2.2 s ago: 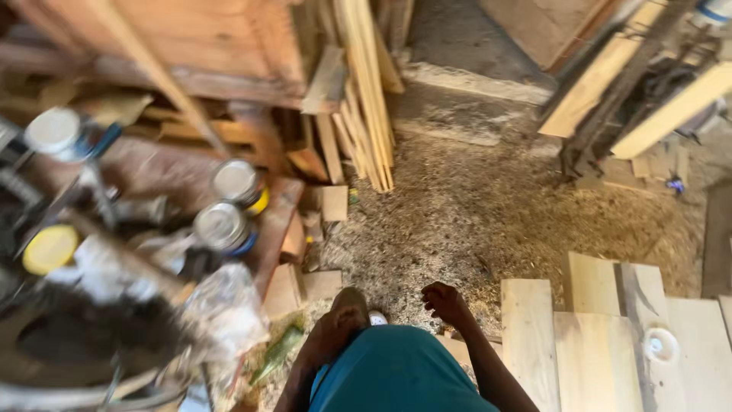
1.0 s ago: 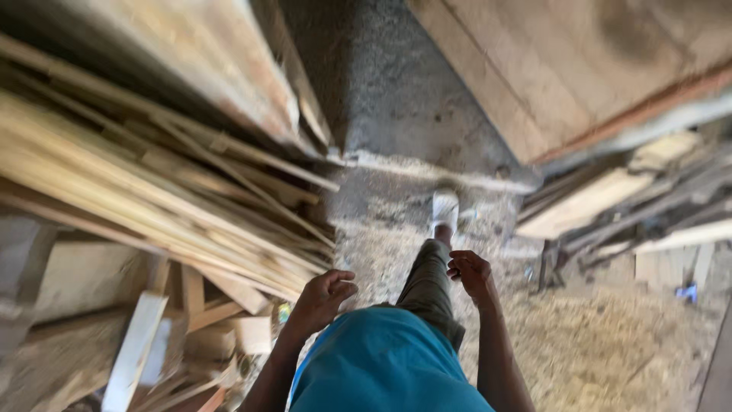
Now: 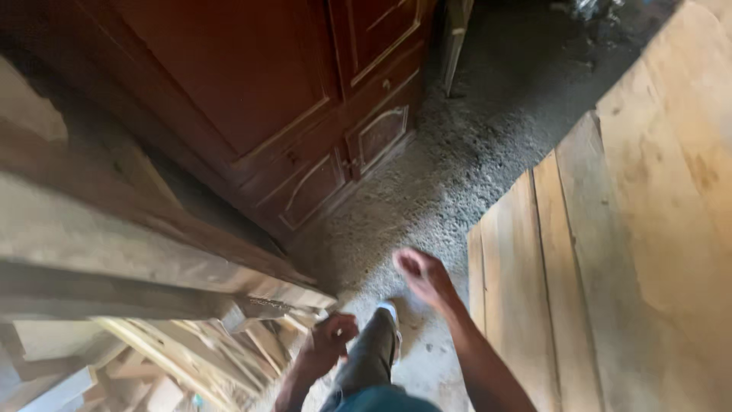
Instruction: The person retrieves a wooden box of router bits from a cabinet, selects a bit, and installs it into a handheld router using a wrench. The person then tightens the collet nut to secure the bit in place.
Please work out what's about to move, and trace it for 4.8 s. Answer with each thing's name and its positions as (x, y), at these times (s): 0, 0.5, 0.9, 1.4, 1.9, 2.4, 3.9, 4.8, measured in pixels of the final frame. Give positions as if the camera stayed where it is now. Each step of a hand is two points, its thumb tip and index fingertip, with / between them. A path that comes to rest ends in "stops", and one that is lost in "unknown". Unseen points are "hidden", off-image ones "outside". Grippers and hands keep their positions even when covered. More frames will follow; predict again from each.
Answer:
red-brown cabinet door: (377, 34) (377, 34) outside (515, 26) outside outside (476, 45) (476, 45)
red-brown cabinet door: (229, 69) (229, 69) (229, 69) (229, 69) (236, 57) (217, 36) (281, 154) (281, 154)
wooden cabinet drawer: (387, 82) (387, 82) (387, 82) (387, 82) (387, 82) (387, 82) (382, 102) (410, 128)
left hand: (352, 331)/(353, 322) (330, 323)/(323, 314) (318, 328)/(312, 323) (378, 261)/(371, 251) (310, 111)/(297, 105) (336, 46)/(325, 59) (313, 179)/(302, 188) (294, 172)/(292, 178)
right hand: (396, 265)/(396, 262) (350, 42)/(366, 38) (317, 2)/outside (508, 82)/(516, 82) (627, 4)/(641, 3) (533, 8)/(534, 5) (382, 88)/(386, 94) (424, 150)/(436, 152)

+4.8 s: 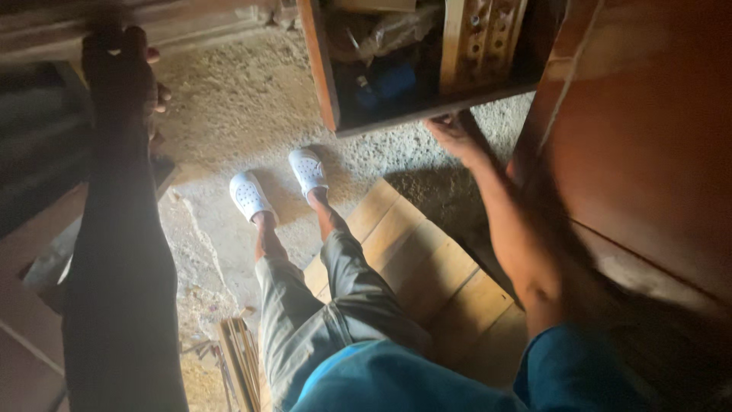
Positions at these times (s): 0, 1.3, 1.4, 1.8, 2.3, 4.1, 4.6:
wooden cabinet drawer: (429, 66) (407, 74) stops
open-faced wooden router bit case: (483, 44) (446, 145) (397, 197) (343, 225) (298, 371) (269, 328) (256, 319)
wooden router bit box with latched lid: (372, 6) (372, 6) (372, 6) hidden hidden hidden outside
left hand: (139, 26)/(131, 26) (386, 211)/(382, 189) (383, 222)/(384, 199) (320, 257)/(330, 239) (305, 368)/(299, 306) (277, 355)/(281, 285) (279, 343)/(278, 273)
right hand: (419, 116)/(430, 122) (455, 144)/(447, 138) (417, 187)/(411, 185) (395, 143)/(392, 130) (316, 377)/(290, 308) unknown

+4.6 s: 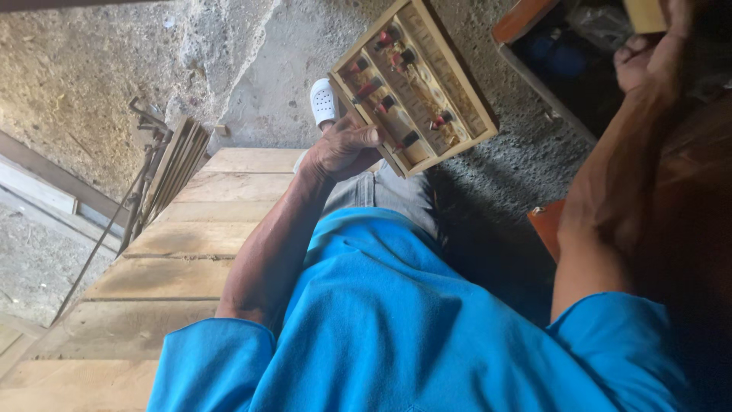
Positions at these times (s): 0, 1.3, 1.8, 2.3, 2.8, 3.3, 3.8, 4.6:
open-faced wooden router bit case: (414, 89) (507, 57) (545, 47) (585, 11) outside stops
wooden router bit box with latched lid: (646, 16) (652, 279) (617, 274) (492, 140) (380, 95) (269, 91) (219, 96) (180, 112)
left hand: (375, 135)/(401, 97) (474, 80)/(492, 68) (535, 62)/(536, 58) (444, 147)/(472, 119) (362, 93)/(416, 60) (225, 96)/(300, 59) (183, 126)/(243, 76) (160, 136)/(200, 82)
right hand: outside/(661, 1) (614, 308)/(617, 286) (564, 318)/(561, 290) (493, 197)/(519, 158) (392, 193)/(476, 100) (486, 123)/(437, 65) (395, 47)/(383, 47) (258, 55)/(283, 21)

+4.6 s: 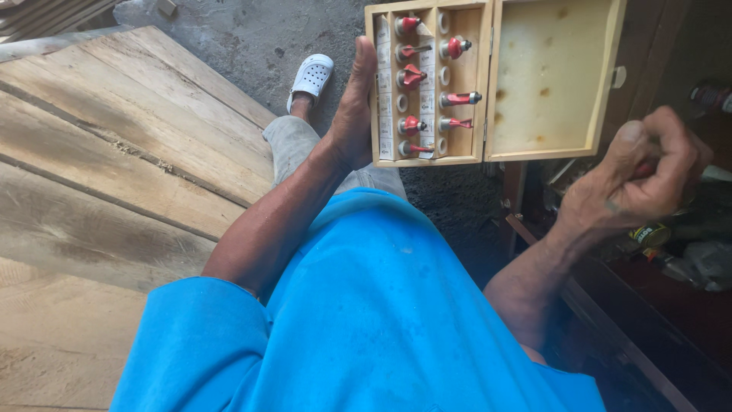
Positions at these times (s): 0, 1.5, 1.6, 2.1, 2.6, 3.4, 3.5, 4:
red-brown cabinet door: (652, 326) (652, 326) (652, 326) (652, 326) (652, 326) (663, 336) (665, 337) (644, 333)
wooden router bit box with latched lid: (489, 80) (472, 117) (478, 112) (399, 91) (356, 68) (393, 62) (389, 60) (372, 64)
left hand: (361, 47)/(433, 39) (414, 63)/(449, 73) (418, 72)/(442, 60) (345, 53)/(366, 53) (302, 39)/(317, 30) (346, 39)/(357, 37) (341, 42)/(351, 31) (323, 51)/(343, 44)
right hand: (624, 122)/(629, 110) (488, 72)/(484, 72) (547, 92)/(532, 94) (478, 198)/(473, 200) (489, 209)/(484, 207) (529, 225)/(528, 209) (531, 222)/(529, 207) (534, 218)/(529, 205)

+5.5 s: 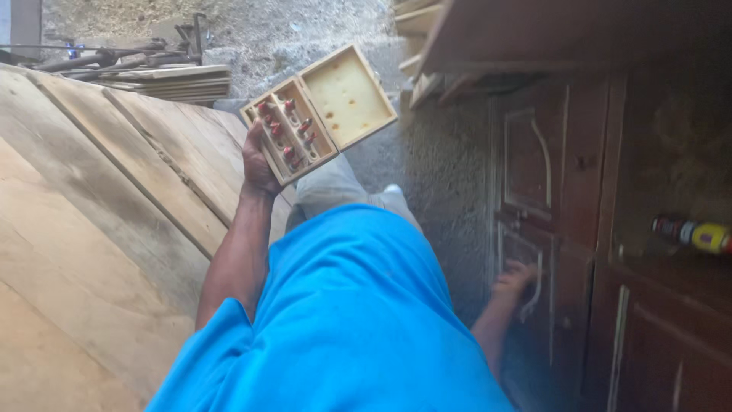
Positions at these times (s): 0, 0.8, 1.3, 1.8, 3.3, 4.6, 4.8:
wooden router bit box with latched lid: (319, 117) outside outside outside outside outside outside
left hand: (254, 117)/(279, 101) (105, 25)/(129, 12) outside outside outside outside outside
right hand: (521, 246)/(514, 248) (448, 118)/(465, 130) outside outside outside outside unknown

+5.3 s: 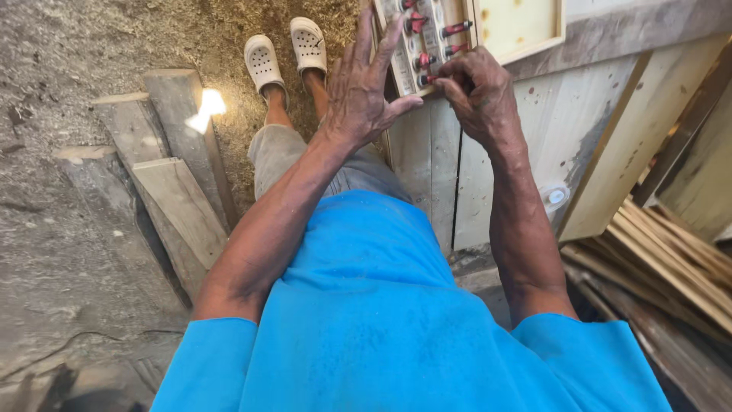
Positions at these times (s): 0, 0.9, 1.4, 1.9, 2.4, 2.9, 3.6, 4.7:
left hand: (427, 104)/(405, 1) (422, 28)/outside (420, 15)/outside (419, 7)/outside outside outside outside outside
right hand: (442, 82)/(449, 72) outside outside outside outside outside (407, 41)/(416, 37) (430, 19)/(444, 5)

